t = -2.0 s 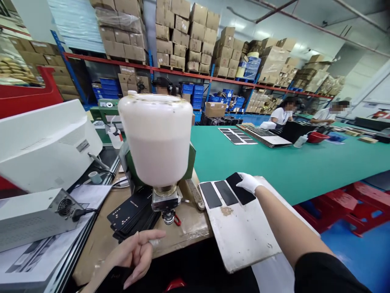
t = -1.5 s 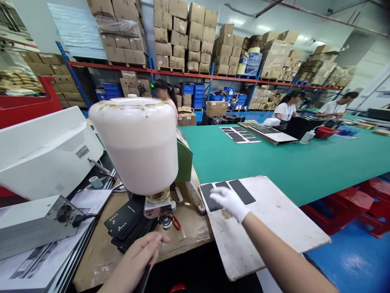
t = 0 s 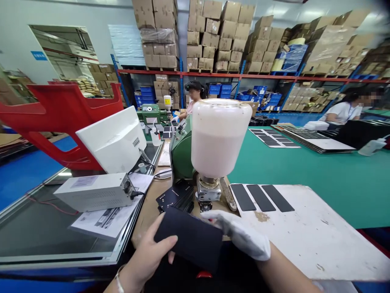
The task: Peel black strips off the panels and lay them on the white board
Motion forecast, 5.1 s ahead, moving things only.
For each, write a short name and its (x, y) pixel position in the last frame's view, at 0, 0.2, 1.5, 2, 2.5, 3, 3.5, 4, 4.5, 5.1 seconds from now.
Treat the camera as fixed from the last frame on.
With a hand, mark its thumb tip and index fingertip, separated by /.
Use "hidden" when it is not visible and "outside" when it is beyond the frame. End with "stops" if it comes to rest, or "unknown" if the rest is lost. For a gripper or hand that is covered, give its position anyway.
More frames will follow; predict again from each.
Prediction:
black rectangular panel: (189, 238) (223, 247) (242, 210) (170, 221) (218, 247) (236, 232) (199, 236) (270, 235) (271, 249) (271, 249)
left hand: (180, 233)/(179, 218) (219, 220)/(224, 218) (217, 211)/(218, 219) (149, 223)/(153, 223) unknown

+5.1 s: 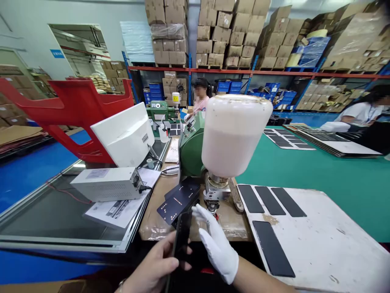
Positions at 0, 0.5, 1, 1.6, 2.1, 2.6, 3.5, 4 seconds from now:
black rectangular panel: hidden (208, 264) (246, 240) (255, 225) (234, 214) (183, 220) (198, 240) (228, 242)
left hand: (178, 257)/(187, 235) (203, 257)/(215, 254) (186, 221)/(209, 229) (232, 225)/(233, 224) (214, 217)/(217, 217) (176, 226)/(178, 222) (189, 210)/(193, 205) (219, 268)/(219, 264)
right hand: (199, 231)/(194, 213) (218, 250)/(209, 227) (270, 237)/(270, 241) (278, 224)/(280, 224) (253, 209)/(256, 224) (208, 216)/(204, 228) (202, 208)/(190, 210) (235, 221)/(244, 219)

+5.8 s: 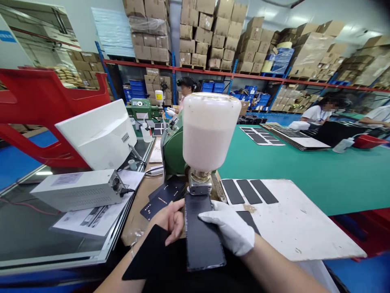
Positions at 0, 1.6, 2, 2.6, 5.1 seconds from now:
black rectangular panel: (203, 231) (275, 228) stops
black rectangular panel: hidden (213, 230) (234, 210) (154, 215) (156, 221)
left hand: (175, 198)/(194, 201) (187, 217)/(176, 230) (213, 215)/(215, 218) (138, 226)/(136, 239) (134, 222)/(143, 220)
right hand: (198, 217)/(194, 213) (251, 223)/(238, 211) unknown

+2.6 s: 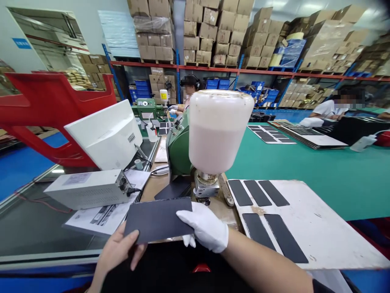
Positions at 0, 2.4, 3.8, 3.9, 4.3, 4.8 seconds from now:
black rectangular panel: (160, 220) (162, 226) (181, 241) (178, 243) (265, 220) (319, 231)
left hand: (144, 229)/(142, 241) (141, 224)/(149, 222) (152, 209)/(174, 207) (146, 213)/(169, 210) (178, 217)/(197, 215) (205, 214)/(211, 213)
right hand: (177, 213)/(176, 226) (182, 218)/(173, 213) (181, 219)/(174, 211) (177, 222)/(170, 213) (262, 213)/(254, 196) (285, 202)/(281, 195)

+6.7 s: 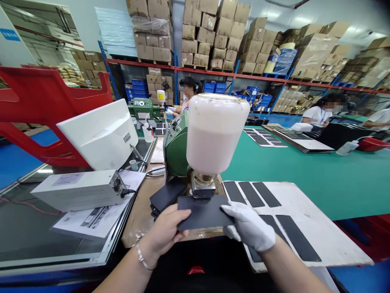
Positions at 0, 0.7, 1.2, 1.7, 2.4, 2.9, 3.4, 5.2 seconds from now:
black rectangular panel: (205, 212) (198, 235) (211, 237) (179, 256) (213, 211) (164, 228) (206, 246) (324, 233)
left hand: (191, 210)/(191, 215) (187, 229)/(186, 212) (202, 208)/(206, 207) (184, 237)/(186, 246) (193, 206)/(195, 213) (142, 229)/(143, 237) (203, 234)/(199, 244) (187, 208)/(193, 207)
right hand: (224, 206)/(220, 217) (235, 206)/(220, 212) (218, 212)/(205, 210) (188, 234)/(192, 226) (228, 208)/(226, 213) (185, 218)/(175, 214) (213, 248)/(212, 234) (310, 208)/(318, 199)

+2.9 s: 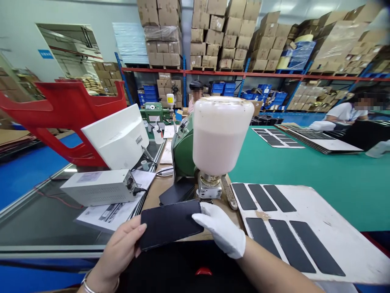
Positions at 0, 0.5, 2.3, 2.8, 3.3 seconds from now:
black rectangular panel: (171, 224) (212, 245) (348, 243) (343, 247) (343, 247)
black rectangular panel: hidden hidden hidden (181, 190) (174, 186)
left hand: (152, 224)/(152, 231) (209, 232)/(204, 242) (194, 207)/(200, 207) (185, 193)/(176, 189) (173, 193)/(168, 190)
right hand: (191, 216)/(182, 211) (220, 248)/(218, 234) (329, 214)/(339, 205) (258, 209)/(224, 209) (242, 208)/(202, 228)

